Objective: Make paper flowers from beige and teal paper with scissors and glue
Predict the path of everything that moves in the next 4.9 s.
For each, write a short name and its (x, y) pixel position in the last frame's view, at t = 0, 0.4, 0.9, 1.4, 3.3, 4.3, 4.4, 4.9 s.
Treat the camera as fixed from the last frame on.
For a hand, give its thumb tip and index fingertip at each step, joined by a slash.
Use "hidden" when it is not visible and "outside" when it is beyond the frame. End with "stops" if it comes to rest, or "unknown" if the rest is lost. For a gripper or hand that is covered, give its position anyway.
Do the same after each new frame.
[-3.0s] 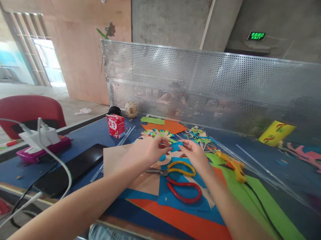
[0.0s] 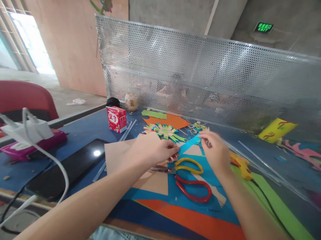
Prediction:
teal paper strip: (190, 144) (193, 143) (186, 147) (189, 143) (183, 140) (184, 143) stops
left hand: (178, 147)/(173, 156) (178, 150)/(173, 152) (179, 149)/(173, 148) (177, 151)/(172, 152) (167, 140)/(164, 146) (176, 145)/(172, 148) (177, 145)/(171, 149) (176, 145)/(170, 150)
right hand: (204, 138)/(198, 138) (206, 133)/(209, 132) (192, 138)/(191, 136) (189, 142)/(196, 135) unknown

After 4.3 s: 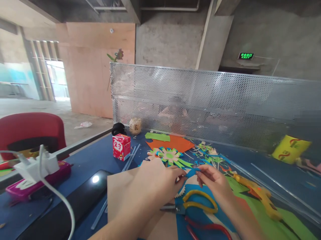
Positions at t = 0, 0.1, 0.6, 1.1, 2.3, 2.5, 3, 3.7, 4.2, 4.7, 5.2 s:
teal paper strip: (192, 172) (192, 172) (191, 172) (192, 173) (197, 185) (195, 185) (193, 182) (192, 177) stops
left hand: (184, 176)/(180, 179) (184, 176)/(179, 180) (183, 176)/(177, 182) (182, 178)/(177, 183) (195, 191)/(197, 190) (193, 190)/(195, 192) (187, 185)/(188, 185) (187, 180)/(181, 180) stops
right hand: (196, 170)/(197, 171) (196, 171)/(197, 171) (195, 171)/(197, 172) (195, 169)/(197, 171) (193, 174)/(194, 174) (192, 176)/(192, 177) (191, 175)/(189, 178) (194, 173)/(194, 174) (194, 172)/(194, 175) stops

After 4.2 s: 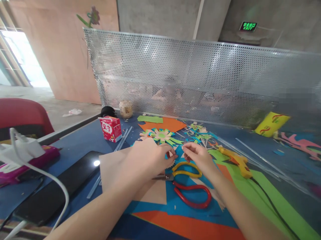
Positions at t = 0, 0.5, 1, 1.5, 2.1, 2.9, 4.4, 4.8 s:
teal paper strip: (179, 151) (180, 151) (180, 151) (180, 151) (185, 149) (183, 150) (182, 150) (180, 149)
left hand: (175, 154)/(170, 154) (175, 154)/(171, 153) (174, 156)/(171, 155) (174, 155)/(171, 155) (158, 138)/(158, 138) (171, 147)/(167, 146) (176, 153)/(171, 153) (178, 154)/(168, 156)
right hand: (182, 147)/(183, 149) (183, 146)/(183, 150) (183, 146)/(184, 150) (184, 146)/(185, 148) (187, 144)/(190, 143) (187, 142)/(186, 145) (184, 144)/(185, 151) (183, 147)/(183, 146)

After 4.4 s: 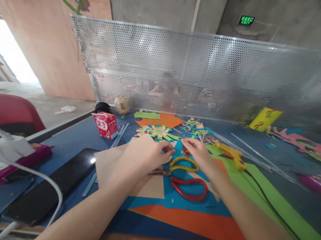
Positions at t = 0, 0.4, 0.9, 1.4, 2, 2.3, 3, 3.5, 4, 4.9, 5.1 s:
teal paper strip: (179, 146) (176, 145) (177, 144) (165, 138) (177, 145) (179, 144) (187, 135) (181, 136) (180, 138) (177, 139) (174, 146)
beige paper flower with teal center: (161, 154) (161, 154) (161, 154) (161, 154) (161, 154) (162, 156) (169, 153) (166, 151) (165, 152) (164, 155) (165, 158)
beige paper sheet: (120, 163) (120, 163) (120, 163) (120, 163) (120, 163) (120, 163) (137, 151) (135, 157) (134, 158) (129, 163) (129, 164)
left hand: (173, 149)/(168, 149) (175, 149)/(165, 152) (175, 150)/(167, 149) (164, 141)/(159, 145) (165, 146)/(155, 144) (166, 155)/(156, 148) (172, 145)/(172, 143) (167, 141)/(167, 140) (167, 142)/(167, 142) (161, 149)/(160, 144) (163, 149)/(162, 149)
right hand: (181, 139)/(182, 147) (179, 142)/(180, 142) (180, 144)/(181, 141) (178, 146)/(177, 141) (179, 144)/(182, 145) (182, 143)/(185, 143) (190, 135)/(193, 135) (182, 139)/(184, 137) (180, 141)/(183, 138) (180, 144)/(182, 143) (176, 147)/(179, 148)

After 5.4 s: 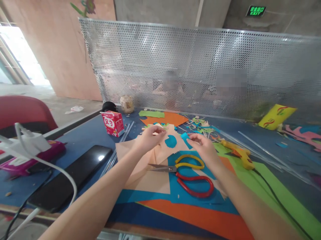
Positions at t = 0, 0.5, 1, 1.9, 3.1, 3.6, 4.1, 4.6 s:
teal paper strip: (186, 139) (187, 140) (190, 140) hidden hidden hidden hidden (205, 114)
beige paper flower with teal center: (171, 141) (173, 142) (168, 138) (164, 149) (161, 149) stops
beige paper sheet: (138, 155) (143, 153) (138, 156) (141, 149) stops
left hand: (167, 131)/(166, 135) (167, 134)/(168, 132) (161, 129)/(165, 124) (170, 138)/(169, 137) (191, 180)/(190, 166) (191, 180)/(192, 167) (191, 182)/(191, 167) (191, 183)/(189, 167)
right hand: (187, 139)/(190, 140) (188, 140)/(191, 142) (190, 138)/(190, 140) (186, 145)/(181, 143) (199, 154)/(202, 150) (197, 151)/(200, 150) (209, 128)/(210, 125) (208, 119)/(209, 120)

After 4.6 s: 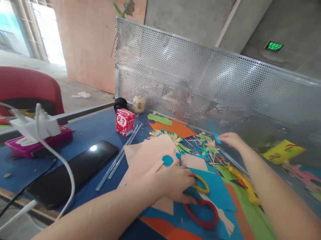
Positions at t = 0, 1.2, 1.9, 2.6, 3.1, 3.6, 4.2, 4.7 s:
small teal paper scrap: hidden hidden hidden (210, 154) (206, 153) (196, 155) (188, 160) (171, 132)
left hand: (197, 207)/(195, 187) (195, 209)/(194, 190) (197, 208)/(194, 189) (195, 208)/(191, 190) (192, 208)/(192, 191) (187, 170)/(180, 168) (183, 160)/(178, 156) (175, 154)/(171, 159)

